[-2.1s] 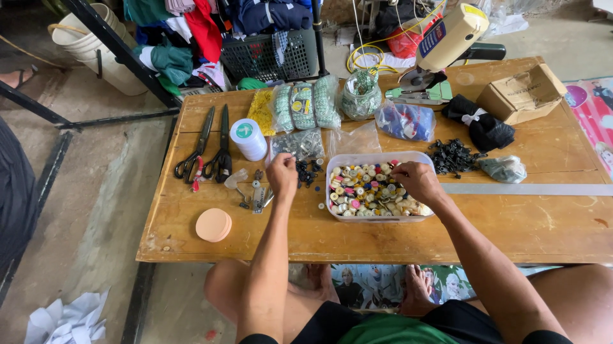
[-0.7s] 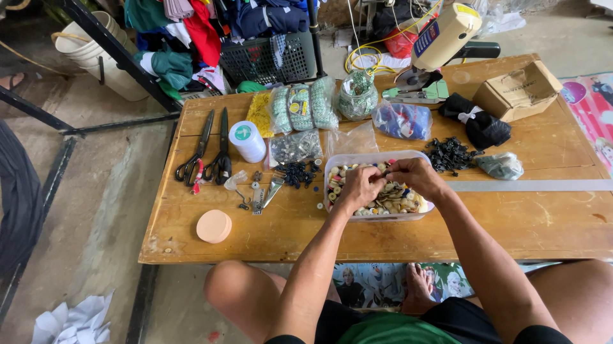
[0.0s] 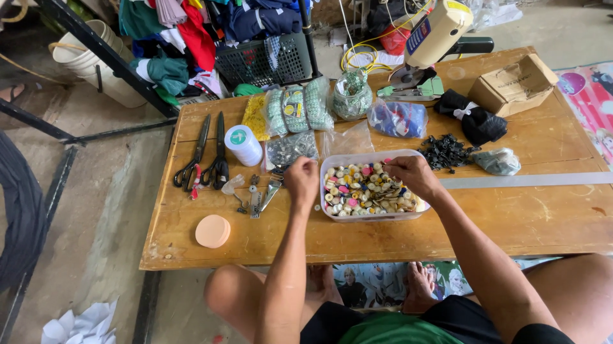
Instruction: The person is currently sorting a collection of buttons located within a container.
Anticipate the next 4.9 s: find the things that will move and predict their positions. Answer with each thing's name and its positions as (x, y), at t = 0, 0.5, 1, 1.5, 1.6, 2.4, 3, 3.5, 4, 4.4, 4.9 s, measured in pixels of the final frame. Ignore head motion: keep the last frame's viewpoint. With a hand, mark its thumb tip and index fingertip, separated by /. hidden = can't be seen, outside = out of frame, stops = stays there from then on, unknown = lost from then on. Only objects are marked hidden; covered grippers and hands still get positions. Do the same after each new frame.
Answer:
small black fastener: hidden hidden hidden (369, 173) (367, 176) (374, 171) (430, 149) hidden hidden hidden hidden
left hand: (315, 164)/(316, 165) (291, 169)/(293, 169) (353, 179)/(354, 177) (362, 182)/(368, 174) (367, 183)/(370, 170) (361, 175)/(361, 174) (368, 185)/(362, 190) (350, 178)/(355, 177) (338, 162)/(348, 158) (338, 158)/(352, 163) (368, 182)/(376, 177)
right hand: (386, 170)/(384, 171) (381, 176)/(381, 173) (367, 182)/(372, 181) (375, 172)/(379, 182) (373, 175)/(378, 183) (378, 176)/(377, 173) (431, 150)/(431, 147) (420, 152)/(418, 146) (362, 201)/(349, 186) (390, 169)/(385, 166) (386, 183)/(385, 182)

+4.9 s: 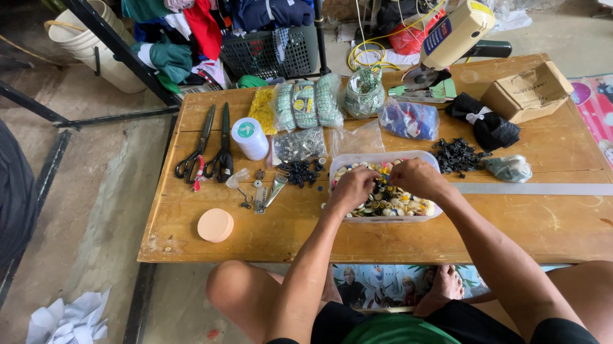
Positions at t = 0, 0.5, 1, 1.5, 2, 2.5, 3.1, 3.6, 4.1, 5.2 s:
dark button: hidden (379, 177) (376, 177) (325, 156) hidden hidden hidden hidden hidden hidden
small black fastener: hidden hidden hidden hidden hidden (380, 181) (413, 160) (448, 143) hidden hidden
left hand: (373, 182)/(381, 176) (375, 182)/(376, 181) (375, 175)/(376, 176) (330, 157)/(328, 154) (330, 164)/(335, 161) (368, 186)/(374, 182) (364, 181)/(368, 180) (350, 178)/(356, 170) (354, 186)/(358, 180) (369, 174)/(372, 173)
right hand: (391, 183)/(390, 182) (385, 183)/(382, 178) (379, 184)/(375, 177) (395, 176)/(393, 172) (382, 192)/(379, 190) (385, 184)/(385, 183) (419, 158)/(415, 160) (449, 144)/(448, 139) (376, 183)/(374, 186) (376, 182)/(372, 169)

